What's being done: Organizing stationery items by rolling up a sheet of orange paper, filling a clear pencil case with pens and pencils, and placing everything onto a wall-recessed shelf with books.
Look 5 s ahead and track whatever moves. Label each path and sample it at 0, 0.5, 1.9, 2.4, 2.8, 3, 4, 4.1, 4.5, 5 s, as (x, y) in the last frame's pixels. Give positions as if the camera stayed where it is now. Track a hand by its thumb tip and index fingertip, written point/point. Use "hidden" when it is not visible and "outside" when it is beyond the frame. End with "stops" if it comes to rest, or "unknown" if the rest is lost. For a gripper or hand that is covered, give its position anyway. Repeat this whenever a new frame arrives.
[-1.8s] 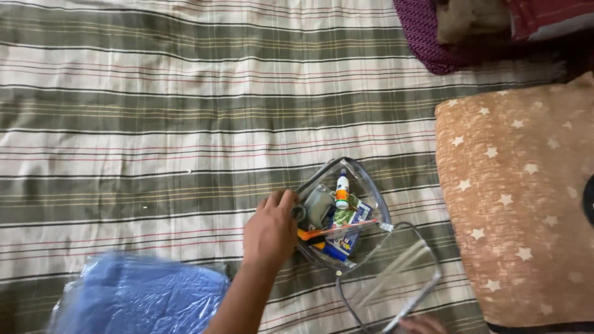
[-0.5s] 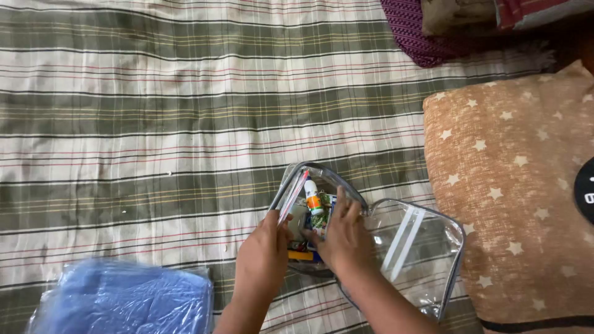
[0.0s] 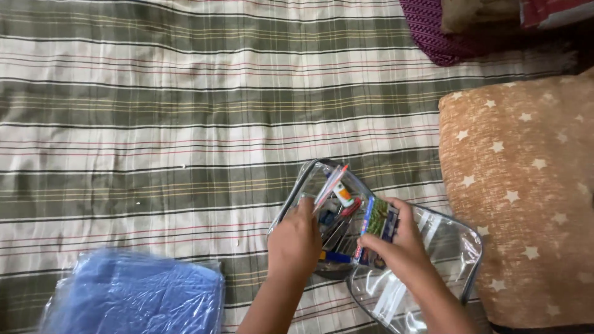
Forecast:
clear zippered pencil case: (323, 219) (323, 219) (325, 219) (322, 222) (321, 213) (321, 214) (315, 206) stops
orange and clear pen: (327, 190) (354, 211) (317, 212) (317, 212) (317, 212) (317, 212) (423, 135) (349, 165) (310, 201) (320, 200)
small blue and green box: (377, 230) (390, 230) (329, 208) stops
left hand: (313, 218)/(309, 209) (341, 240)/(332, 219) (284, 212)/(283, 207) (302, 178)/(309, 164) (304, 166)/(318, 151) (309, 165)/(319, 160) (323, 241)/(331, 246) (303, 240)/(315, 240) (298, 215)/(308, 213) (311, 202)/(320, 203)
right hand: (361, 238)/(385, 201) (380, 232)/(409, 212) (349, 193)/(354, 179) (348, 184)/(347, 161) (343, 178)/(337, 151) (343, 172)/(339, 152) (392, 150)/(380, 142) (373, 168)/(360, 153) (345, 198)/(331, 186) (359, 208)/(346, 194)

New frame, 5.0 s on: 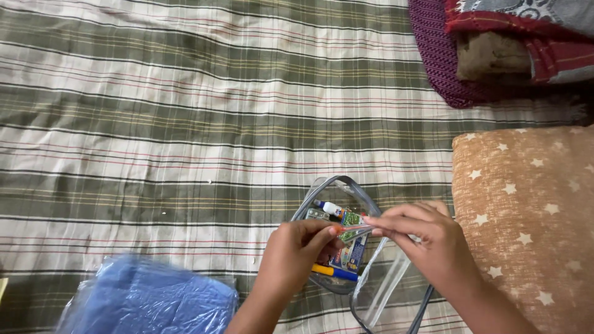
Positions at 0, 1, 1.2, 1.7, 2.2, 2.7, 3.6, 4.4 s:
orange and clear pen: (353, 228) (334, 202) (327, 206) (337, 198) stops
grey and clear pen: (355, 237) (355, 237) (360, 234) (375, 228) (433, 167) (376, 191) (384, 197) (340, 224)
left hand: (333, 228)/(340, 229) (316, 211)/(309, 207) (312, 226)/(308, 221) (348, 242)/(331, 244) unknown
right hand: (378, 237)/(367, 223) (356, 243)/(348, 227) (362, 247)/(344, 231) (379, 227)/(365, 220) (425, 172)/(421, 163) (372, 198)/(362, 195) (376, 196)/(369, 192) (334, 225)/(331, 231)

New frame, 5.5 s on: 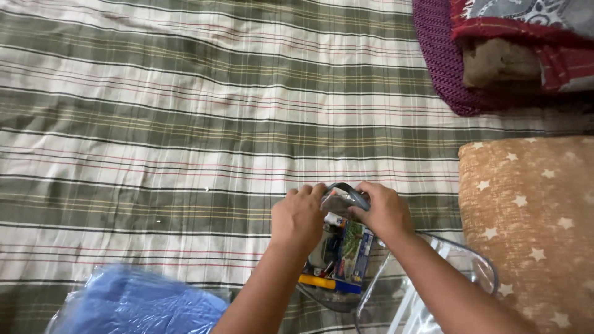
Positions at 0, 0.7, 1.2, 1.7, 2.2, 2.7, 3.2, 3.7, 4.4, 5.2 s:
clear zippered pencil case: (340, 249) (336, 250) (341, 250) (360, 263) (358, 263) (359, 255) (352, 271) (351, 270) (343, 271) (331, 264)
left hand: (322, 215)/(320, 187) (331, 198)/(338, 189) (320, 207)/(323, 190) (324, 232)/(327, 231) (310, 247)/(315, 208) (304, 234)/(300, 220) (316, 232)/(317, 220) (300, 243)/(298, 228) (293, 246)/(292, 241) (259, 269)/(265, 257)
right hand: (350, 213)/(356, 194) (364, 202)/(356, 184) (349, 194)/(337, 180) (355, 212)/(338, 201) (356, 218)/(335, 207) (383, 220)/(376, 201) (337, 238)/(343, 207) (345, 220)/(346, 208) (327, 214)/(304, 209) (405, 231)/(391, 229)

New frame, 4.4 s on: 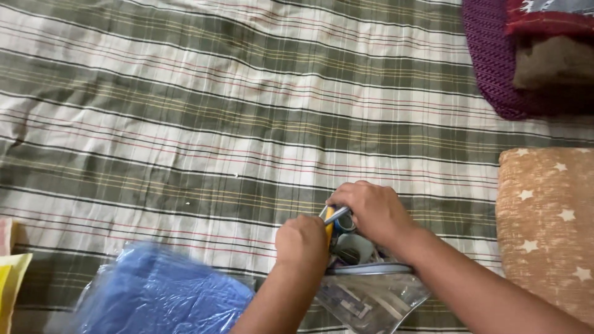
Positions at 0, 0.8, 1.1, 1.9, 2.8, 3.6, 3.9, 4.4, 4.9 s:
clear zippered pencil case: (367, 271) (355, 263) (347, 261) (340, 261) (339, 260) (340, 263) (331, 248) (326, 245) (306, 233)
left hand: (315, 241)/(314, 235) (281, 261)/(286, 249) (291, 274)/(290, 256) (276, 261)/(278, 257) (289, 240)/(278, 242) (291, 254)/(272, 244) (310, 193)/(292, 198) (285, 206)/(270, 224) (340, 187)/(326, 176)
right hand: (355, 211)/(331, 204) (436, 237)/(420, 233) (343, 258)/(338, 248) (279, 260)/(280, 254) (272, 224)/(278, 220) (343, 178)/(350, 175) (297, 171)/(300, 166) (361, 189)/(363, 188) (344, 164)/(347, 157)

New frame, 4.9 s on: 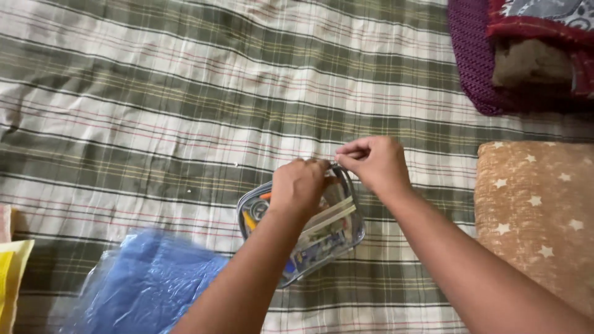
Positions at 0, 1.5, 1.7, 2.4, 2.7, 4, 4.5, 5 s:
clear zippered pencil case: (303, 223) (295, 223) (292, 225) (285, 227) (297, 212) (295, 219) (295, 229) (288, 228)
left hand: (335, 179)/(321, 169) (310, 172)/(311, 170) (301, 168)/(302, 165) (232, 248)/(223, 237) (262, 230)/(238, 212) (259, 248)/(245, 265) (247, 258)/(232, 268) (316, 265)/(329, 234)
right hand: (339, 157)/(342, 151) (364, 221)/(366, 217) (356, 250)/(358, 248) (328, 220)/(332, 221) (344, 222)/(350, 223) (339, 229)/(356, 242) (360, 258)/(355, 246) (352, 254)/(343, 249)

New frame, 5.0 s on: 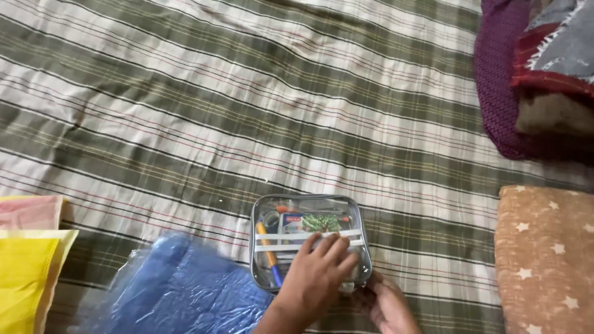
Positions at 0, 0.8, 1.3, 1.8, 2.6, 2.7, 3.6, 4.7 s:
clear zippered pencil case: (310, 243) (300, 242) (288, 245) (286, 255) (287, 257) (281, 256) (286, 237) outside
left hand: (340, 281)/(356, 252) (369, 282)/(352, 263) (361, 280)/(354, 267) (346, 282)/(336, 268) (262, 305)/(232, 280) (258, 302)/(233, 272) (246, 238)/(252, 245) outside
right hand: (368, 277)/(359, 270) (359, 285)/(352, 279) (353, 274)/(348, 272) (354, 278)/(342, 279) (237, 300)/(226, 303) (236, 294)/(229, 297) (248, 248)/(243, 247) outside/(268, 299)

